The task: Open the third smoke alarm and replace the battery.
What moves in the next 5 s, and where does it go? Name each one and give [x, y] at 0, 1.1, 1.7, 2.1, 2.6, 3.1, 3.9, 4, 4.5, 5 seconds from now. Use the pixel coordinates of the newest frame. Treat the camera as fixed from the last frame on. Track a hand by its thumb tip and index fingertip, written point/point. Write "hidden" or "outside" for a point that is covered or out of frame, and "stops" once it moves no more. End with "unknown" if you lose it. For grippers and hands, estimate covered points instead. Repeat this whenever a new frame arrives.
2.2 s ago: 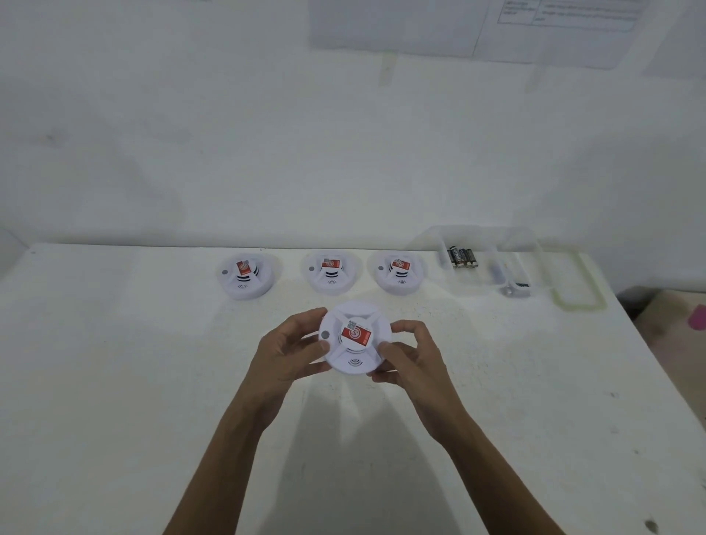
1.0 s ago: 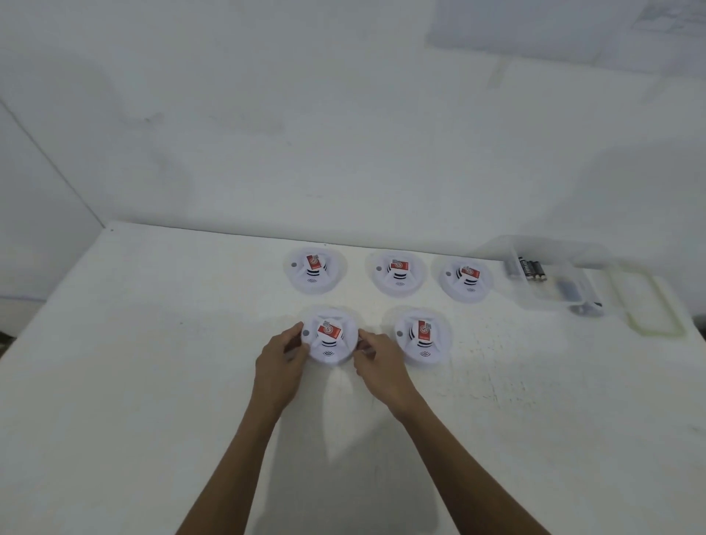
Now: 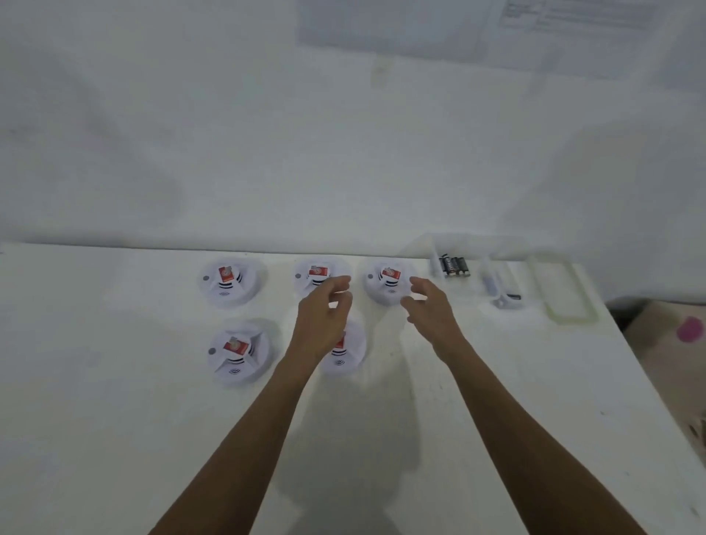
round white smoke alarm: [388, 281] [402, 320] [382, 384] [370, 408] [356, 426] [363, 425] [355, 413] [357, 408] [349, 396] [346, 389]
white mounting plate with sticker: hidden hidden [393, 384] [378, 410] [372, 432] [378, 431] [371, 411] [372, 404] [376, 402] [419, 386]
left hand: [345, 291]/[349, 278] [383, 308]/[369, 295] [352, 357]/[395, 348] [329, 372]/[386, 370] [329, 392]/[372, 388] [329, 397]/[369, 387] [324, 382]/[373, 379] [326, 378]/[374, 378] [329, 373]/[362, 362] [319, 362]/[367, 350]
right hand: [403, 296]/[408, 278] [429, 327]/[431, 310] [409, 394]/[418, 360] [361, 450]/[395, 381] [340, 460]/[393, 398] [348, 456]/[397, 387] [345, 433]/[392, 377] [344, 423]/[391, 365] [360, 396]/[371, 393] [419, 381]/[429, 385]

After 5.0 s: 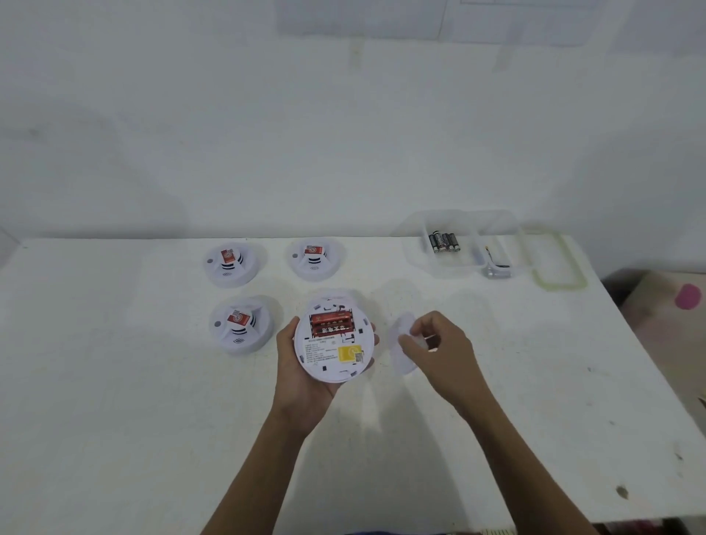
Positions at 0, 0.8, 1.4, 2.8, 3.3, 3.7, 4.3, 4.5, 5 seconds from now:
round white smoke alarm: [334, 343] [337, 342] [343, 349] [345, 346] [343, 353] [348, 356] [366, 367] [379, 364] [411, 333]
white mounting plate with sticker: [404, 342] [401, 370] hidden hidden hidden [412, 388] stops
red AA battery: [333, 329] [336, 327] [344, 338] [368, 324] hidden hidden hidden hidden [440, 280]
red AA battery: [331, 318] [337, 315] [345, 326] [346, 322] hidden hidden hidden hidden [468, 271]
left hand: [308, 318]/[352, 307] [316, 317]/[355, 307] [319, 327]/[355, 322] [316, 328]/[355, 321] [317, 324]/[350, 320] [318, 326]/[359, 325] [342, 328]/[378, 332] [354, 328]/[386, 328] [381, 305]/[422, 303]
right hand: [404, 337]/[413, 341] [403, 362]/[408, 365] [361, 331]/[362, 324] [367, 320]/[381, 316] [348, 334]/[341, 329] [345, 332]/[334, 331] [367, 345]/[356, 342] [373, 345]/[368, 337] [420, 285]/[423, 278]

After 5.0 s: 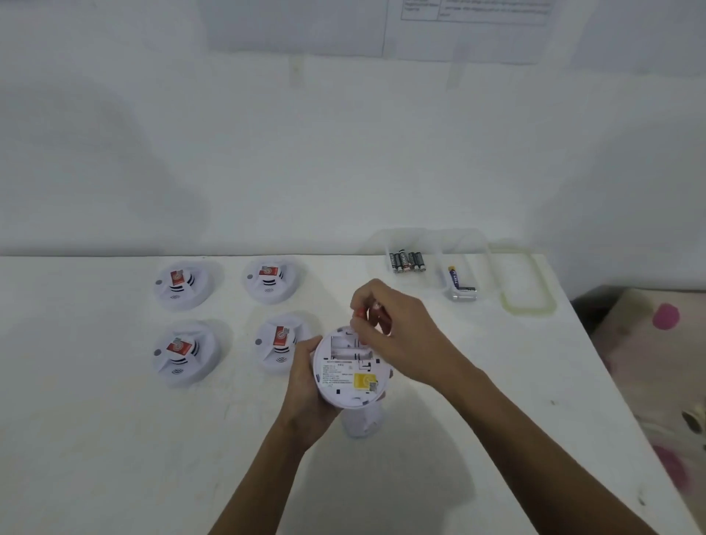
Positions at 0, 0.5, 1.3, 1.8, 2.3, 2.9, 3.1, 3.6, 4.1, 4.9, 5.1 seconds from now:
round white smoke alarm: [352, 368] [387, 357] [382, 350] [380, 348] [370, 350] [370, 352] [370, 352] [364, 365] [340, 382] [302, 386] [295, 388]
red AA battery: [374, 317] [472, 274] [459, 276] stops
red AA battery: [382, 319] [477, 268] [465, 277] stops
black AA battery: hidden [415, 257] [415, 257] [415, 257] [412, 250] [408, 242] [420, 235] [430, 273] [377, 325] [299, 357] [288, 359]
black AA battery: hidden [419, 258] [419, 258] [419, 258] [416, 252] [412, 244] [426, 242] [433, 283] hidden hidden hidden
left hand: [323, 338]/[364, 336] [390, 336]/[407, 336] [381, 332]/[403, 332] [376, 331]/[401, 331] [366, 332]/[390, 334] [366, 330]/[387, 333] [365, 331]/[389, 332] [355, 346]/[384, 338] [316, 348]/[342, 350] [312, 354]/[322, 361] [305, 375]/[314, 364]
right hand: [356, 320]/[357, 314] [473, 258]/[464, 255] [479, 260]/[466, 256] [427, 240]/[419, 233] [410, 266]/[405, 254] [403, 252]/[401, 232] [421, 240]/[416, 229] [428, 265]/[421, 267] [388, 323]/[392, 312] [306, 362]/[302, 345] [293, 367]/[290, 350]

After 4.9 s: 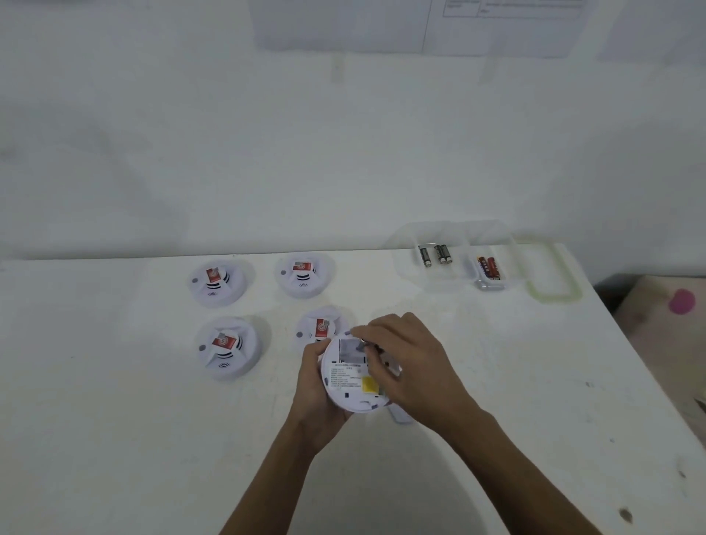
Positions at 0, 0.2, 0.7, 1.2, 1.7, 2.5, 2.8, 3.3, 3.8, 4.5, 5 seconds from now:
round white smoke alarm: [356, 373] [352, 374] [358, 374] [356, 371] [349, 362] [343, 360] [337, 359] [329, 360] [327, 359] [334, 360] [338, 358]
white mounting plate with sticker: [400, 415] [400, 415] [400, 415] [400, 415] [400, 415] [400, 415] [400, 415] [393, 384] [412, 356] [356, 344] [347, 355]
black AA battery: [362, 342] [350, 344] [351, 343] [353, 343] [346, 337] [343, 335] [336, 333] [327, 336] [327, 335] [326, 335] hidden
black AA battery: hidden hidden hidden hidden [373, 338] [343, 346] [337, 346] [328, 348] [328, 347] [328, 347] hidden
left hand: [364, 341]/[373, 348] [366, 359]/[365, 351] [341, 329]/[365, 348] [360, 331]/[356, 354] [317, 335]/[354, 328] [329, 356]/[347, 333] [321, 345]/[346, 329] [307, 334]/[352, 332] [316, 334]/[353, 333] [323, 340]/[342, 334] [313, 335]/[345, 328]
right hand: [364, 347]/[357, 332] [351, 353]/[346, 337] [371, 369]/[349, 343] [366, 340]/[353, 333] [375, 342]/[369, 329] [362, 350]/[369, 344] [377, 355]/[374, 337] [380, 388]/[411, 374] [402, 357]/[414, 379] [334, 358]/[363, 317] [319, 370]/[356, 332]

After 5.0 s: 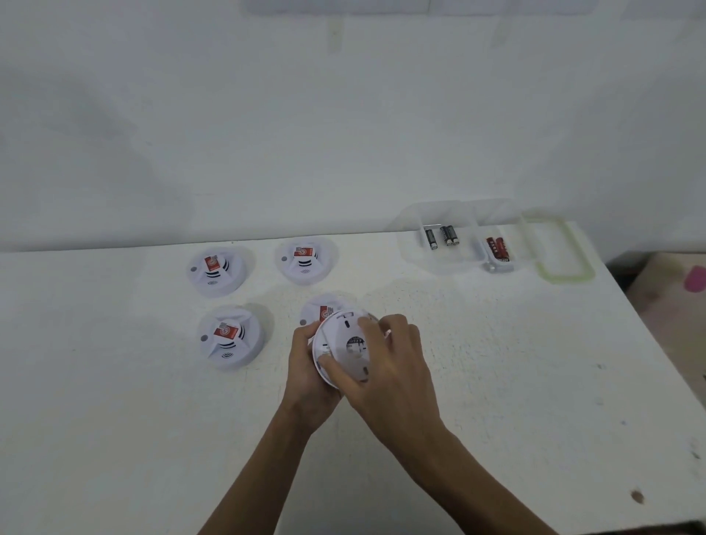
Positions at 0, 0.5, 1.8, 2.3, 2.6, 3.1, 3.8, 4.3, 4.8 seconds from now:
round white smoke alarm: [344, 349] [346, 350] [335, 344] [333, 330] [343, 323] [371, 320] [363, 322] stops
white mounting plate with sticker: [353, 344] [354, 345] [341, 344] [336, 329] [350, 319] hidden hidden hidden hidden
left hand: [317, 325]/[351, 318] [315, 324]/[351, 321] [308, 328]/[340, 319] [307, 312]/[345, 297] [316, 310]/[348, 298] [347, 311]/[346, 289] [335, 319]/[339, 291] stops
right hand: [324, 362]/[362, 321] [327, 358]/[360, 327] [346, 333]/[356, 328] [356, 371]/[351, 341] [342, 361]/[359, 323] [384, 320]/[380, 312] [388, 328]/[388, 299] stops

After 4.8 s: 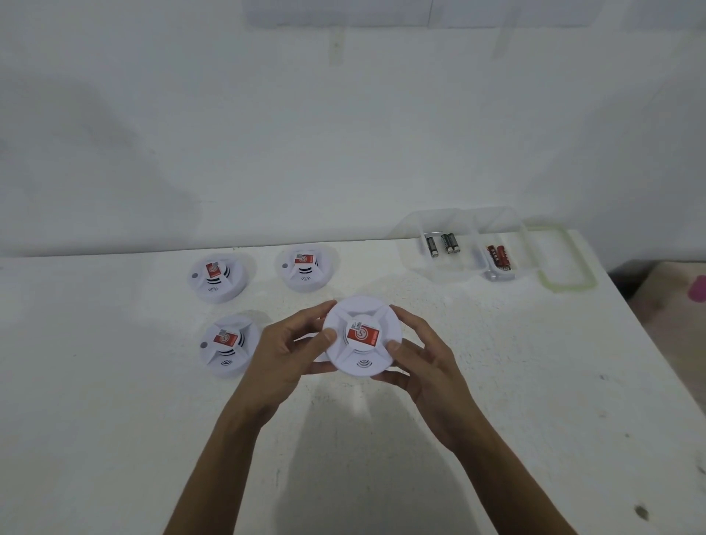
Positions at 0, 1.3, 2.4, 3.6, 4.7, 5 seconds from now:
round white smoke alarm: [363, 335] [365, 335] [363, 337] [367, 331] [378, 260] [381, 256]
left hand: [334, 331]/[340, 303] [337, 343]/[340, 303] [337, 344]/[339, 304] [341, 339]/[341, 301] [360, 260]/[359, 249] [358, 262]/[355, 265]
right hand: [387, 341]/[386, 310] [389, 340]/[390, 309] [387, 343]/[388, 312] [390, 336]/[394, 313] [398, 264]/[396, 258] [399, 268]/[401, 271]

